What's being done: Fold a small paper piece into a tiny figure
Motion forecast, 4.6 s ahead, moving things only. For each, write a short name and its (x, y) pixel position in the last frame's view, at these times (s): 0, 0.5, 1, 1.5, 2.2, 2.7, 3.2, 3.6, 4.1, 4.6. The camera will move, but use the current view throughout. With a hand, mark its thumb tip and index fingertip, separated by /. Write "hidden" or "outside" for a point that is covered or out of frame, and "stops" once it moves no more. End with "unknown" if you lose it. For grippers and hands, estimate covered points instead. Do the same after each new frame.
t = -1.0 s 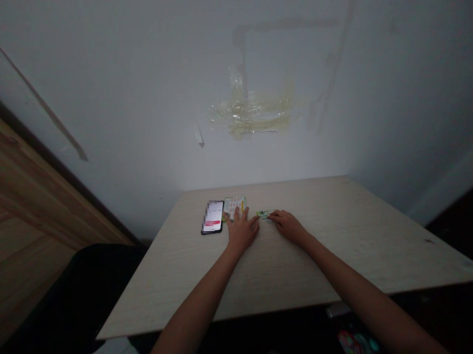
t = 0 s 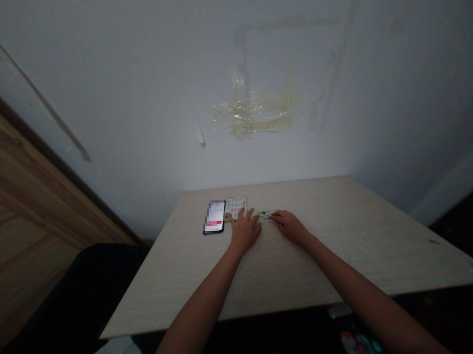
left hand: (260, 225)/(260, 217) (260, 225)/(261, 217) (264, 228)/(267, 222) (266, 231)/(272, 225) (268, 230)/(272, 225) (266, 227)/(268, 221) (260, 222)/(260, 217) stops

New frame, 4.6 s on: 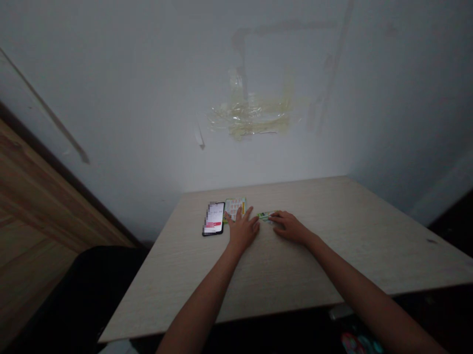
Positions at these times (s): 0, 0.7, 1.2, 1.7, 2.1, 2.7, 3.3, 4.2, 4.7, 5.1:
left hand: (259, 224)/(260, 219) (261, 226)/(263, 221) (265, 230)/(270, 224) (267, 231)/(271, 225) (263, 226)/(264, 222) (258, 222)/(258, 218) (266, 231)/(268, 221) (265, 228)/(265, 220) stops

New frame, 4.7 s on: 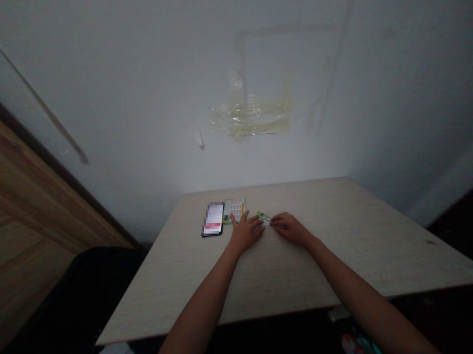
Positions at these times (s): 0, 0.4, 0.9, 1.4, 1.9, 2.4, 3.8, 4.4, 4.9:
right hand: (276, 228)/(269, 226) (275, 228)/(267, 224) (277, 228)/(267, 220) (273, 229)/(269, 227) (272, 228)/(270, 228) (272, 228)/(271, 229) (271, 225)/(270, 227) (268, 223)/(271, 222) (267, 223)/(270, 221)

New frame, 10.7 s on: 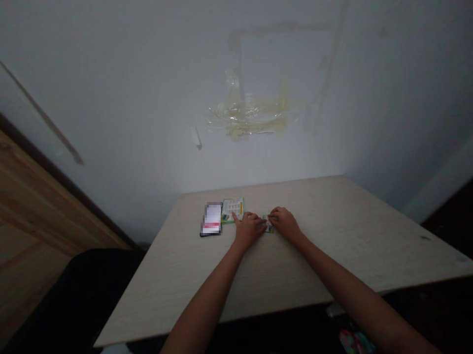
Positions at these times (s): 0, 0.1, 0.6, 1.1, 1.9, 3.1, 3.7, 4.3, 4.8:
right hand: (270, 218)/(269, 218) (270, 218)/(268, 218) (269, 219)/(269, 218) (268, 221)/(269, 218) (269, 229)/(268, 217) (271, 225)/(269, 224) (270, 217)/(269, 216) (270, 215)/(268, 212) (270, 220)/(267, 217)

